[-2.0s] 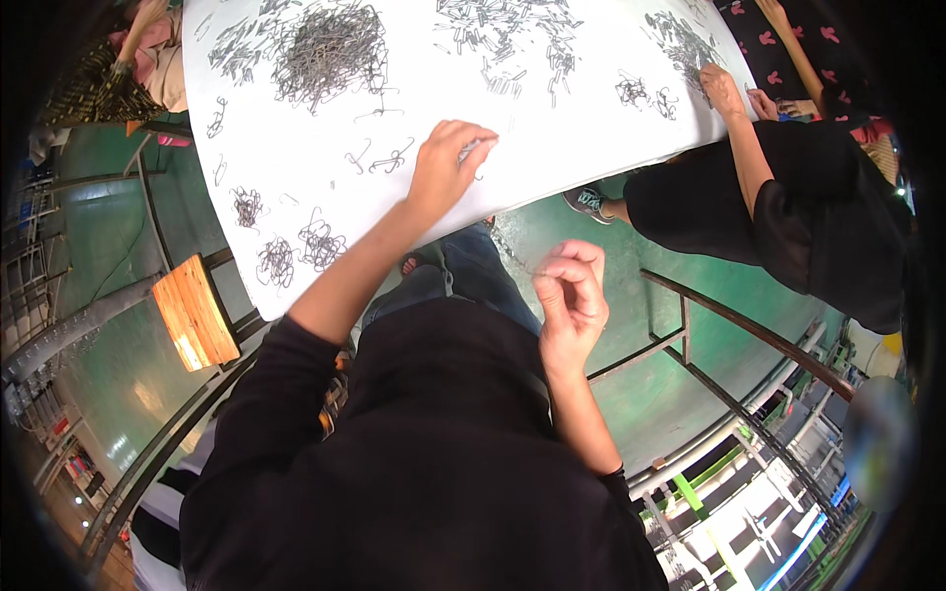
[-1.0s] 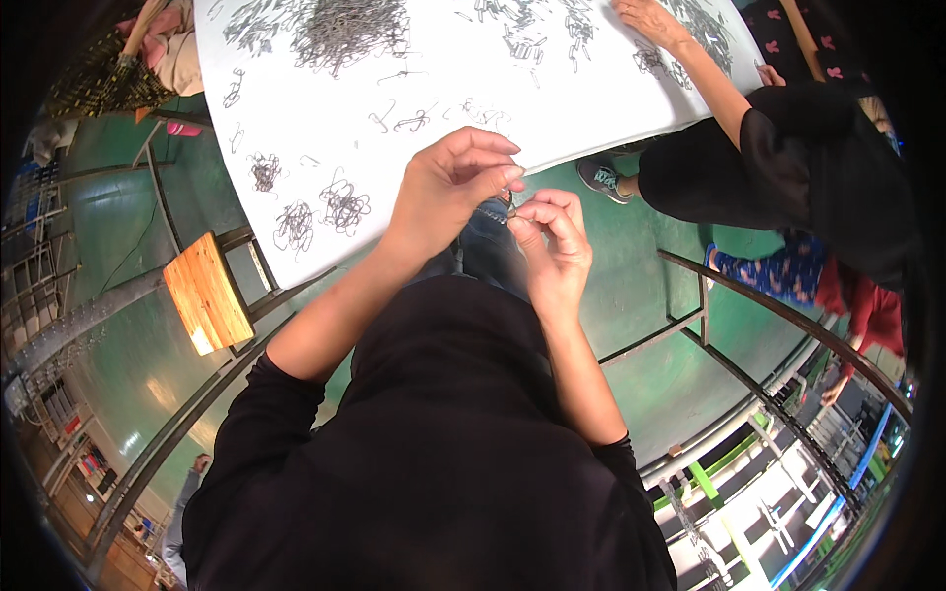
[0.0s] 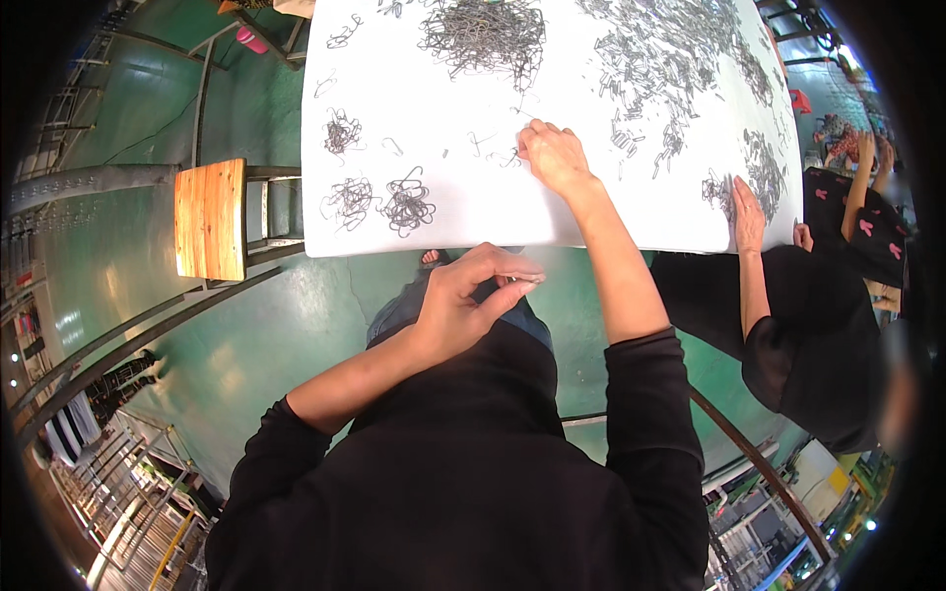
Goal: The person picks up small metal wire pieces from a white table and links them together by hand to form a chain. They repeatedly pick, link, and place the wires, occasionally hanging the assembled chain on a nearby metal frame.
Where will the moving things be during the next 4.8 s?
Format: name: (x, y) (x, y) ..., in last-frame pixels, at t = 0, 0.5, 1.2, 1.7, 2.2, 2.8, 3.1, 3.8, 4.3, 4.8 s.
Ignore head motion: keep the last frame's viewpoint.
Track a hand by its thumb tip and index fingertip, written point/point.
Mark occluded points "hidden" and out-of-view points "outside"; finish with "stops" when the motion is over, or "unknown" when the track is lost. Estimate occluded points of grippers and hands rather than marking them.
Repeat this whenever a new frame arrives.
linked metal wire chain: (532, 279) (524, 274) (563, 307) (573, 305) (560, 285) (518, 285) (509, 279) (518, 265) (527, 310) (523, 298)
bent wire hook: (519, 154) (544, 159) (587, 300) hidden hidden hidden hidden hidden hidden hidden
small metal clip: hidden hidden hidden hidden (573, 135) (529, 269) (517, 266) hidden hidden hidden
left hand: (521, 288)/(534, 273) (515, 281)/(528, 260) (552, 307)/(571, 279) (600, 164)/(606, 157) (576, 134)/(574, 130) (517, 277)/(521, 267) (504, 276)/(509, 264) (503, 270)/(513, 258) (514, 318)/(522, 303) (512, 303)/(519, 289)
right hand: (525, 150)/(525, 143) (550, 154)/(550, 152) (589, 303)/(590, 298) (573, 322)/(582, 318) (555, 299)/(564, 295) (507, 292)/(517, 287) (500, 289)/(509, 284) (504, 277)/(514, 268) (525, 178)/(530, 147) (535, 104)/(539, 94)

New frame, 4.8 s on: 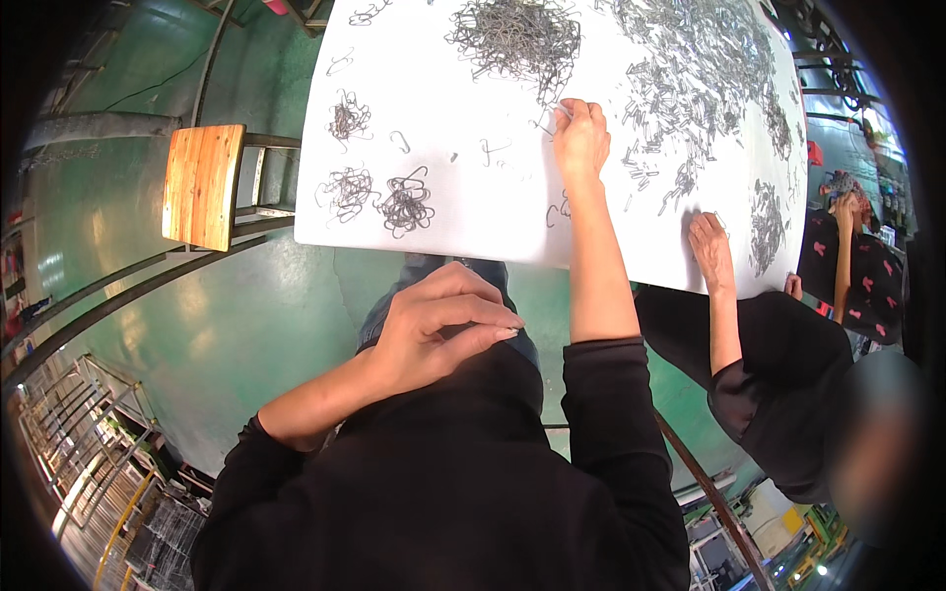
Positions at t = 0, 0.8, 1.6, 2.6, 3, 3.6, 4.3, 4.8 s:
linked metal wire chain: (514, 331) (613, 361) (610, 547) outside outside outside outside outside
bent wire hook: (559, 111) (667, 335) (631, 559) hidden hidden hidden hidden hidden
left hand: (503, 334)/(512, 322) (585, 358)/(600, 359) (620, 526)/(647, 531) (632, 515)/(644, 518) (631, 509)/(642, 509) (623, 498)/(634, 497) (608, 428)/(620, 421) (596, 419)/(606, 413)
right hand: (554, 118)/(560, 109) (664, 338)/(664, 331) (625, 560)/(628, 558) outside outside outside (530, 530)/(526, 531) (525, 536)/(521, 535)

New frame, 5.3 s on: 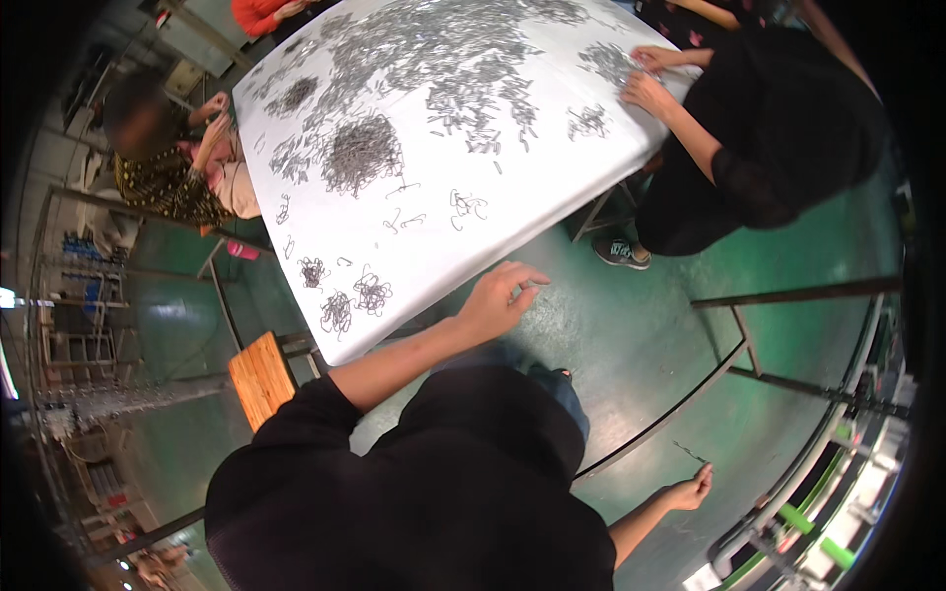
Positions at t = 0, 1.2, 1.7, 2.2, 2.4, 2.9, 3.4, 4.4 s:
short linked metal wire chain: (692, 454) (573, 260) (524, 259) (493, 272) (490, 277) (469, 268) (457, 265) (483, 274)
small metal clip: hidden hidden hidden (493, 251) (488, 260) (463, 255) hidden hidden
left hand: (534, 287)/(544, 277) (501, 168)/(503, 154) (523, 177)/(524, 171) (489, 255)/(492, 254) (482, 266)/(484, 261) (459, 262)/(459, 258) (456, 272)/(454, 263) (478, 283)/(476, 273)
right hand: (711, 463)/(707, 465) (591, 267)/(595, 265) (531, 265)/(536, 261) (492, 277)/(499, 277) (486, 284)/(493, 284) (473, 278)/(479, 279) (479, 241)/(478, 233) (495, 265)/(497, 262)

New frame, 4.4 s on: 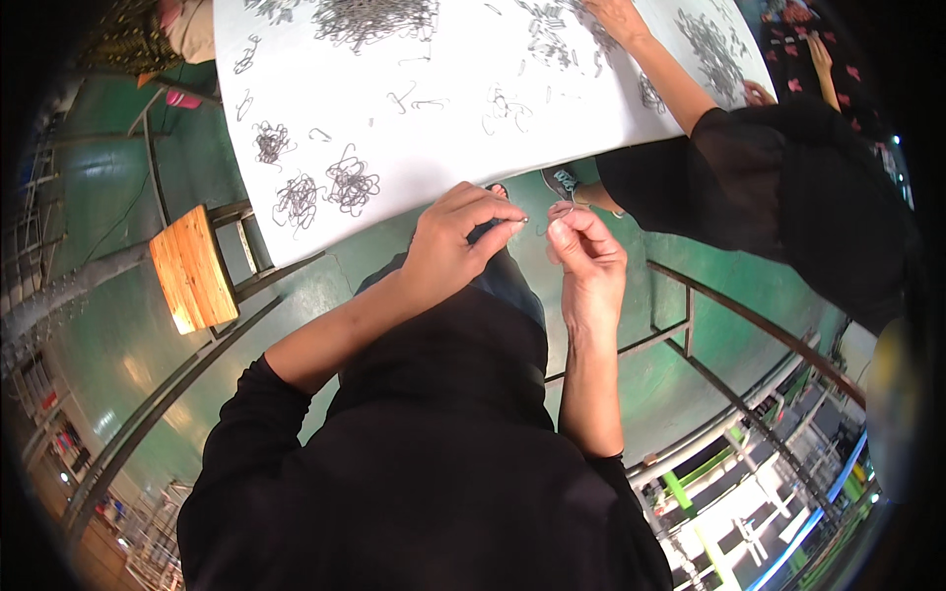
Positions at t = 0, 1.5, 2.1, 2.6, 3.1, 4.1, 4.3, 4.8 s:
short linked metal wire chain: (525, 220) (540, 200) (497, 198) (480, 204) (505, 202) (557, 184) (553, 188) (513, 203)
small metal clip: hidden (550, 157) (497, 198) hidden hidden hidden hidden hidden
bent wire hook: hidden hidden hidden (407, 37) (516, 116) (575, 195) (563, 191) hidden
left hand: (514, 229)/(517, 217) (542, 163)/(545, 159) (483, 204)/(491, 195) (481, 212)/(482, 201) (494, 207)/(500, 198) (521, 77)/(511, 69) (530, 89)/(525, 79) (525, 182)/(525, 178)
right hand: (550, 221)/(555, 218) (538, 207)/(545, 202) (506, 169)/(506, 159) (413, 39)/(411, 36) (516, 105)/(514, 105) (564, 198)/(577, 195) (551, 196)/(563, 191) (508, 208)/(517, 204)

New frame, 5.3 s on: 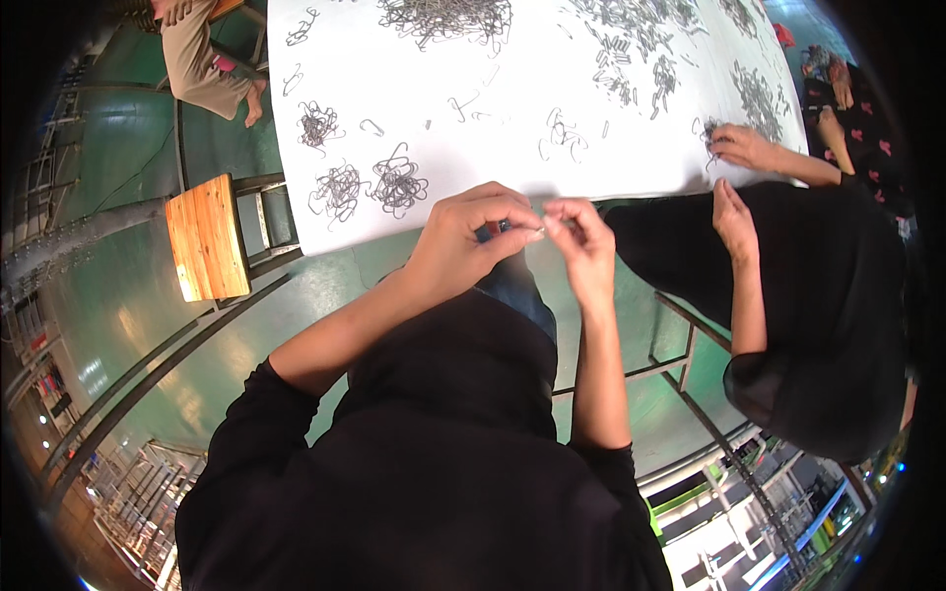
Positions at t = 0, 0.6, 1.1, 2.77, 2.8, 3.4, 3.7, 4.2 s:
short linked metal wire chain: (538, 229) (549, 235) (595, 237) (561, 235) (554, 237) (522, 229) (537, 227) (593, 228)
bent wire hook: hidden (515, 102) (623, 237) hidden hidden hidden hidden hidden
bent wire hook: hidden hidden (483, 118) (483, 118) (483, 118) (494, 115) (554, 164) (617, 223)
left hand: (529, 235)/(536, 225) (539, 240)/(547, 229) (583, 242)/(597, 231) (548, 240)/(557, 232) (542, 241)/(551, 233) (514, 237)/(516, 226) (523, 232)/(531, 221) (576, 231)/(592, 218)
right hand: (542, 214)/(544, 204) (521, 105)/(522, 101) (622, 244)/(618, 235) (561, 233)/(564, 229) (564, 219)/(566, 215) (501, 106)/(505, 104) (557, 162)/(556, 159) (601, 234)/(607, 231)

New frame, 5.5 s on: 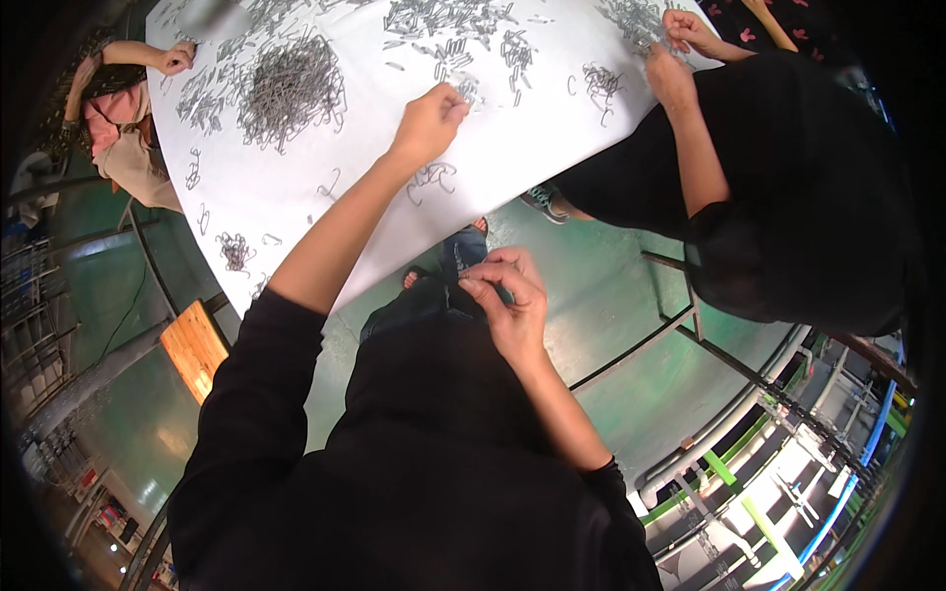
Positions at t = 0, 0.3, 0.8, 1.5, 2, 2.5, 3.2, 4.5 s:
short linked metal wire chain: (458, 266) (428, 276) (390, 288) (406, 292) (450, 278) (480, 247) (470, 250) (383, 306)
small metal clip: (464, 102) (422, 219) (386, 278) hidden hidden hidden hidden hidden
bent wire hook: (352, 194) (352, 194) (358, 185) (365, 175) (455, 276) (496, 256) hidden hidden
small metal clip: hidden hidden hidden hidden hidden hidden (490, 141) (383, 306)
left hand: (464, 114)/(462, 112) (416, 233)/(420, 224) (378, 289)/(380, 280) (399, 298)/(403, 288) (440, 286)/(446, 271) (463, 214)/(465, 193) (487, 151)/(487, 144) (378, 312)/(378, 302)
right hand: (464, 281)/(470, 274) (432, 284)/(437, 278) (390, 295)/(392, 289) (380, 172)/(380, 168) (467, 278)/(468, 270) (493, 262)/(506, 258) (477, 267)/(484, 264) (357, 174)/(365, 169)

